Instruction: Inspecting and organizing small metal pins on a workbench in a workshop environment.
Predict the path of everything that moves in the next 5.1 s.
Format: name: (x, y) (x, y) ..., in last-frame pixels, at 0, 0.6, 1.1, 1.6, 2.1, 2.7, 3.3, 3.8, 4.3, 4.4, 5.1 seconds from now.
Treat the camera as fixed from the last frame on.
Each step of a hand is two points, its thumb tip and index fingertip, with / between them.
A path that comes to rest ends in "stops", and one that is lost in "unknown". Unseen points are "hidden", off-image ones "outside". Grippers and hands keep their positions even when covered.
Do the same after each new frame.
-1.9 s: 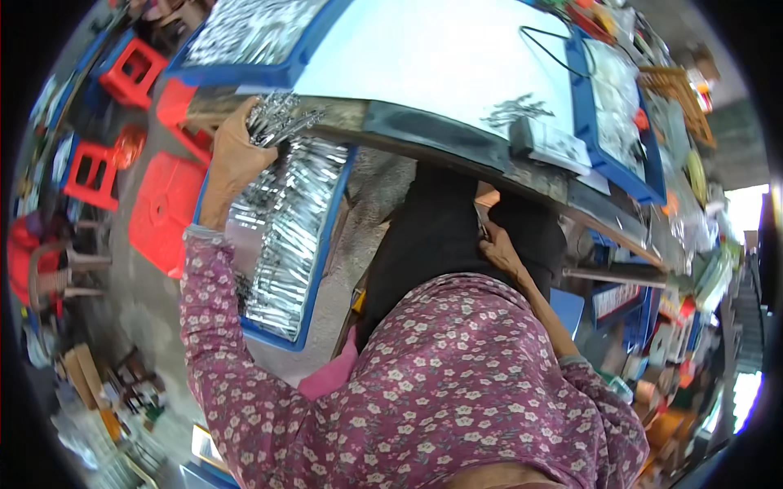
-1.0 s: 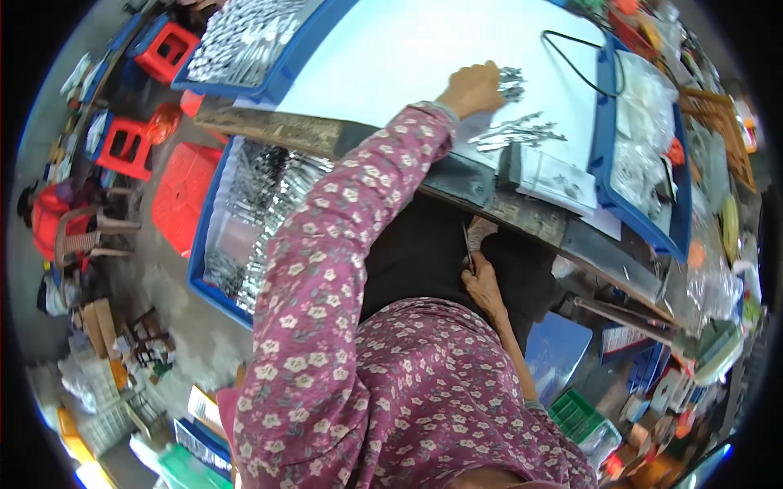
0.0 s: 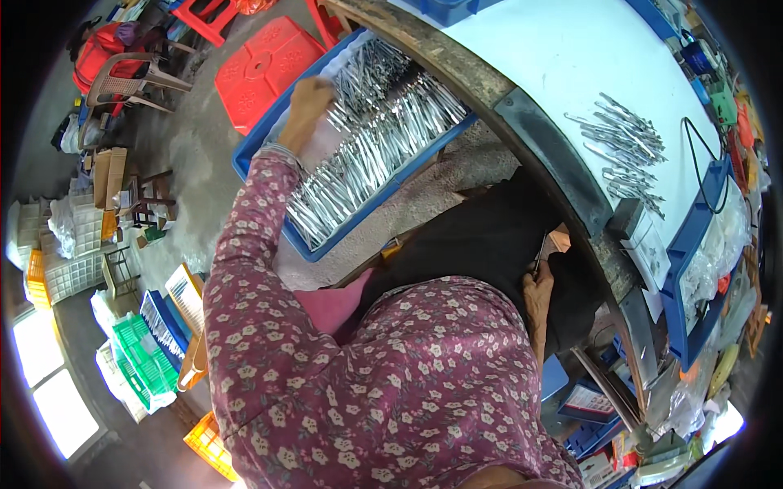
left hand: (328, 93)/(330, 93) (334, 109)/(334, 105) (333, 128)/(349, 90) (341, 116)/(358, 92) (349, 116)/(367, 82) (344, 115)/(371, 81) (345, 118)/(371, 81) (346, 119)/(370, 84) (345, 120)/(369, 83) (345, 120)/(370, 83) (345, 119)/(376, 87)

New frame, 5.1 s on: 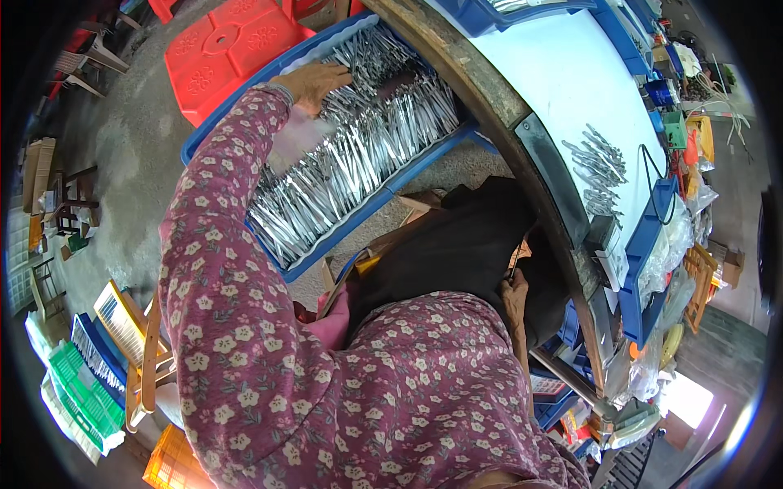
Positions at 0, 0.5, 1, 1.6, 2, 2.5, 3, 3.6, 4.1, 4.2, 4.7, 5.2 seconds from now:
bunch of metal pins: hidden hidden hidden (339, 109) (338, 110) (339, 110) (335, 108) (342, 87) (569, 88) (604, 109) (608, 139) (599, 138)
black-handled screwdriver: (511, 270) (511, 271) (511, 271) (511, 270) (510, 269) (508, 271) (509, 271) (510, 273) (500, 273) (497, 271) (504, 281) (502, 284)
left hand: (309, 114)/(349, 81) (307, 115)/(347, 81) (307, 117)/(350, 80) (308, 114)/(325, 98) (310, 111)/(325, 98) (315, 117)/(323, 101) (301, 112)/(320, 99) (311, 102)/(318, 82) (544, 97)/(557, 80) (580, 110)/(582, 97) (595, 138)/(591, 127) (590, 147)/(591, 125)

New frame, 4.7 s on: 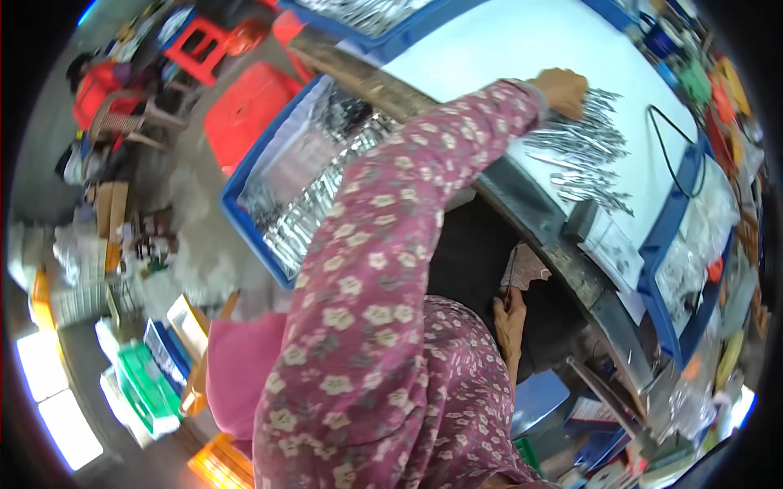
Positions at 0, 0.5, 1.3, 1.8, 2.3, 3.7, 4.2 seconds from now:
left hand: (572, 112)/(568, 101) (570, 124)/(569, 100) (292, 134)/(293, 130) (313, 133)/(313, 127) (323, 118)/(328, 124) (316, 128)/(320, 128) (428, 92)/(434, 84)

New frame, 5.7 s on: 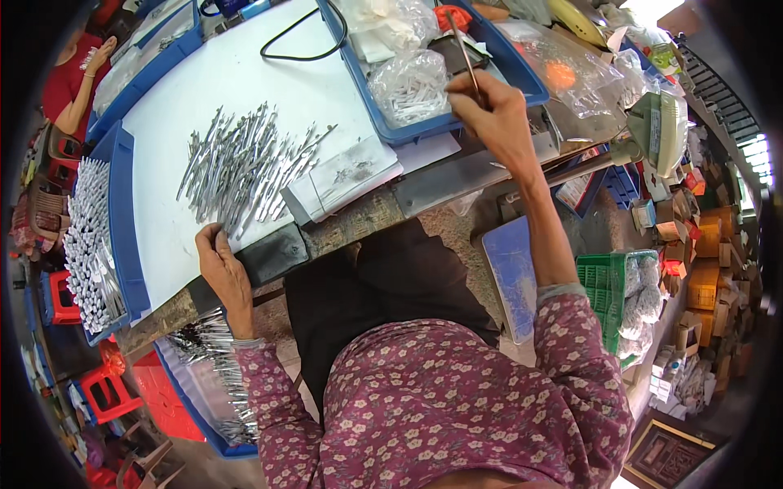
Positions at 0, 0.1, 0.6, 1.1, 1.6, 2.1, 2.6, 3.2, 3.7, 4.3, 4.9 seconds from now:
black-handled screwdriver: (475, 86) (463, 84) (432, 45) (432, 46) (426, 53) (399, 61) (434, 63) (424, 67) (459, 59) (400, 124) (362, 239)
small white plastic sleeve: hidden hidden hidden hidden hidden hidden hidden hidden (421, 72) (360, 139) (324, 216)
left hand: (218, 234)/(216, 227) (223, 233)/(221, 227) (228, 235)/(226, 229) (229, 234)/(228, 229) (228, 236)/(227, 230) (228, 236)/(226, 229) (228, 236)/(226, 229) (229, 234)/(229, 229) (232, 242)/(233, 236) (299, 232)/(298, 220) (309, 227)/(301, 205)
right hand: (452, 106)/(448, 96) (446, 88)/(442, 79) (437, 64)/(435, 52) (427, 61)/(424, 43) (423, 56)/(417, 37) (400, 63)/(408, 60) (427, 73)/(428, 63) (422, 81)/(424, 77) (429, 61)/(426, 59) (362, 153)/(357, 140) (367, 216)/(329, 211)

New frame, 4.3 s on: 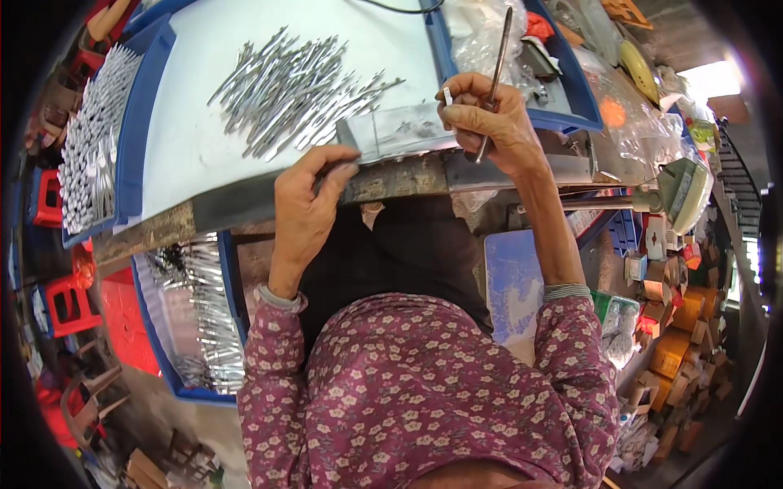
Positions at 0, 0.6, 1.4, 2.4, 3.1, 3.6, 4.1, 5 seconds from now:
black-handled screwdriver: (492, 98) (420, 193) (432, 202) (424, 88) (434, 100) (464, 105) (529, 126) (477, 68)
slim metal pin: (365, 159) (373, 163) (381, 166) (385, 140) (385, 143) (389, 142) (405, 139) (200, 146)
small white plastic sleeve: (448, 97) (387, 157) (389, 164) hidden hidden hidden hidden hidden
left hand: (349, 167)/(351, 154) (362, 166)/(366, 139) (374, 171)/(378, 147) (374, 142)/(374, 136) (375, 141)/(375, 140) (372, 141)/(371, 138) (385, 142)/(388, 137) (193, 166)/(191, 163)
right hand: (448, 109)/(443, 96) (427, 173)/(399, 152) (434, 180)/(410, 168) (396, 102)/(393, 84) (405, 115)/(426, 107) (434, 110)/(449, 109) (508, 116)/(511, 117) (490, 77)/(480, 66)

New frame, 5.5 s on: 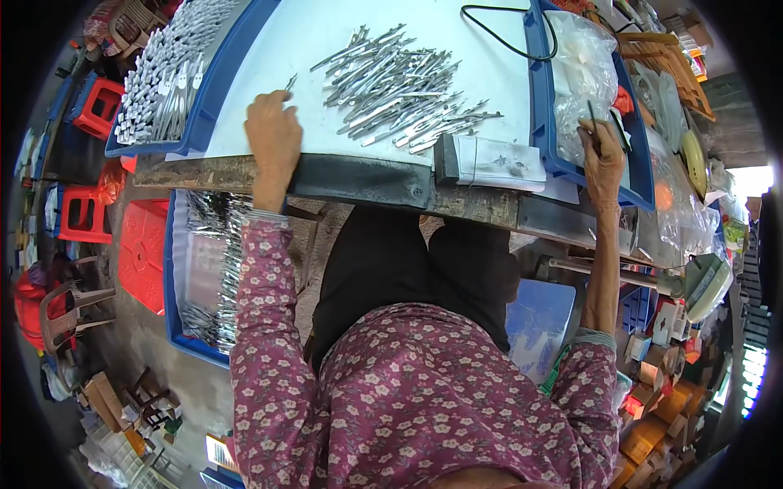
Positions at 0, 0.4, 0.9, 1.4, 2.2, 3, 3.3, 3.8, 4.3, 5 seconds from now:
black-handled screwdriver: (596, 132) (603, 150) (578, 143) (566, 164) (502, 227) (511, 176) (560, 151) (565, 152) (602, 167) (615, 193)
slim metal pin: (289, 88) (281, 102) stops
small white plastic sleeve: hidden hidden (553, 136) (535, 153) (490, 185) hidden hidden hidden hidden hidden
left hand: (291, 107)/(288, 99) (343, 95)/(338, 89) (344, 92)/(340, 88) (451, 160)/(455, 158) (469, 173)/(472, 172) (471, 165)/(469, 162) (463, 170)/(463, 166) (464, 171)/(464, 170) (463, 169)/(464, 165) (473, 171)/(479, 164)
right hand: (583, 132)/(584, 122) (609, 131)/(605, 126) (549, 150)/(553, 128) (535, 170)/(545, 152) (511, 214)/(506, 192) (523, 181)/(511, 167) (517, 144)/(513, 129) (515, 149)/(529, 137) (556, 153)/(566, 145) (597, 181)/(600, 182)

